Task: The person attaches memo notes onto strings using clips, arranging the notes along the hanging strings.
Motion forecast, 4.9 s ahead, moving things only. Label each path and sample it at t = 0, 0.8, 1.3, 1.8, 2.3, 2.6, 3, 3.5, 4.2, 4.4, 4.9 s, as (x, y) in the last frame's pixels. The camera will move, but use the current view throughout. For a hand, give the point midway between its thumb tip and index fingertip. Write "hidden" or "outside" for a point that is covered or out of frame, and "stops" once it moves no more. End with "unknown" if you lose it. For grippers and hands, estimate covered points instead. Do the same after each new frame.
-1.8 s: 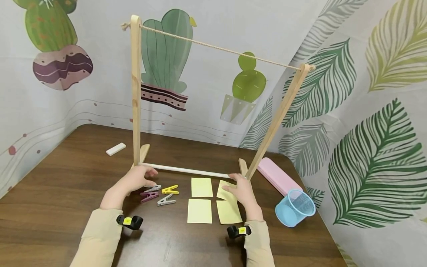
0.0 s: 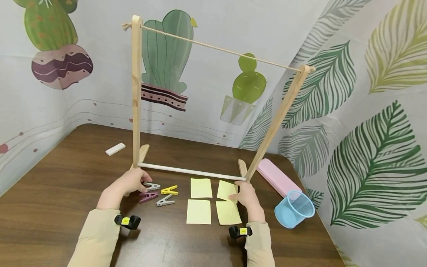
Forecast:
gray clothespin: (152, 187) (152, 187) (152, 187) (152, 186) (156, 183) (158, 180) (161, 174) (165, 163) (163, 147) (161, 140) (163, 113)
yellow memo note: (227, 191) (227, 191) (228, 190) (228, 190) (229, 189) (229, 188) (223, 184) (218, 181) (201, 165) (198, 157) (186, 127)
left hand: (148, 188) (147, 189) (146, 189) (149, 187) (153, 183) (155, 179) (157, 173) (162, 161) (161, 141) (161, 136) (166, 112)
right hand: (233, 190) (230, 189) (232, 191) (232, 190) (232, 187) (232, 184) (227, 180) (220, 178) (204, 166) (200, 159) (188, 128)

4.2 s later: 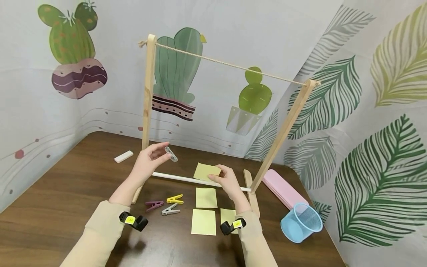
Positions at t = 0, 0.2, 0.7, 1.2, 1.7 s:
gray clothespin: (171, 154) (169, 148) (173, 122) (177, 82) (175, 34)
yellow memo note: (207, 173) (204, 165) (194, 136) (181, 101) (173, 75)
left hand: (170, 149) (170, 144) (175, 122) (181, 80) (179, 27)
right hand: (210, 174) (206, 167) (196, 136) (184, 100) (177, 76)

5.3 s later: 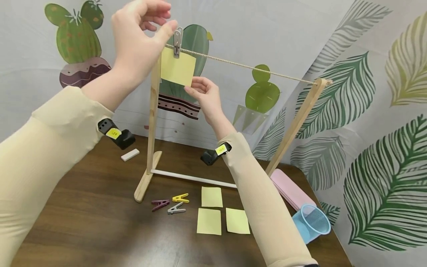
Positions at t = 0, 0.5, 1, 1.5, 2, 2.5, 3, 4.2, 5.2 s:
left hand: (173, 14) (181, 71) (185, 124) (187, 155) (190, 175) (192, 189) (190, 198) stops
right hand: (187, 83) (197, 104) (206, 139) (215, 166) (218, 179) (216, 187) (215, 193) stops

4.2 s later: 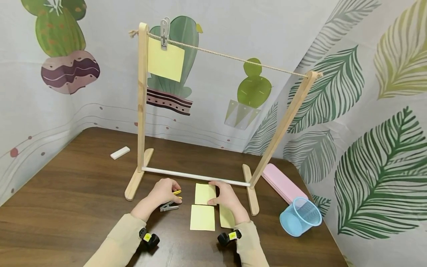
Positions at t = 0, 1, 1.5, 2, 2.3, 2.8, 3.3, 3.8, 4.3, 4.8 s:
yellow clothespin: (176, 193) (176, 193) (177, 192) (176, 192) (177, 192) (177, 192) (177, 190) (177, 188) (178, 181) (178, 169)
yellow memo note: (206, 194) (206, 193) (207, 192) (209, 190) (209, 190) (209, 188) (210, 187) (210, 186) (208, 186) (206, 183)
left hand: (181, 198) (181, 198) (181, 198) (181, 197) (181, 197) (181, 196) (181, 194) (182, 192) (183, 184) (184, 170)
right hand: (208, 193) (208, 192) (209, 188) (212, 184) (212, 184) (214, 183) (214, 184) (214, 184) (212, 185) (210, 182)

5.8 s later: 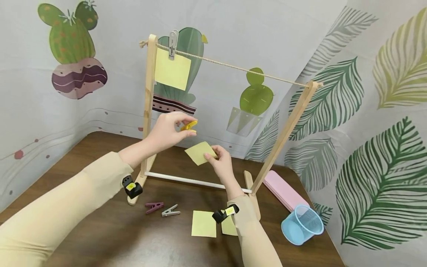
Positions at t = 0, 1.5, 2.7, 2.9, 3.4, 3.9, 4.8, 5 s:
yellow clothespin: (189, 125) (208, 47) (208, 53) (207, 53) (207, 51) (208, 54) stops
yellow memo note: (201, 154) (206, 83) stops
left hand: (197, 128) (216, 36) (214, 41) (214, 41) (214, 39) (215, 43) (212, 43) (212, 43)
right hand: (206, 152) (211, 86) stops

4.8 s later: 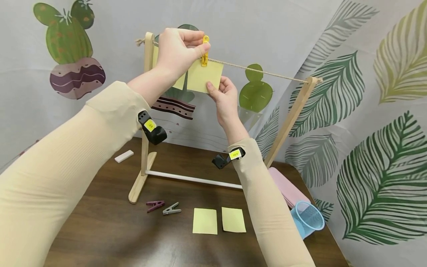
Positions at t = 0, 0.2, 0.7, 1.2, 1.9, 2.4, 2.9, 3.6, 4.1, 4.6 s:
left hand: (208, 39) (208, 39) (203, 41) (191, 54) (179, 108) (164, 138) (162, 161) (164, 190) (160, 203) (156, 210)
right hand: (209, 80) (209, 80) (209, 87) (209, 99) (209, 136) (205, 164) (200, 184) (197, 206) (198, 217) (200, 217)

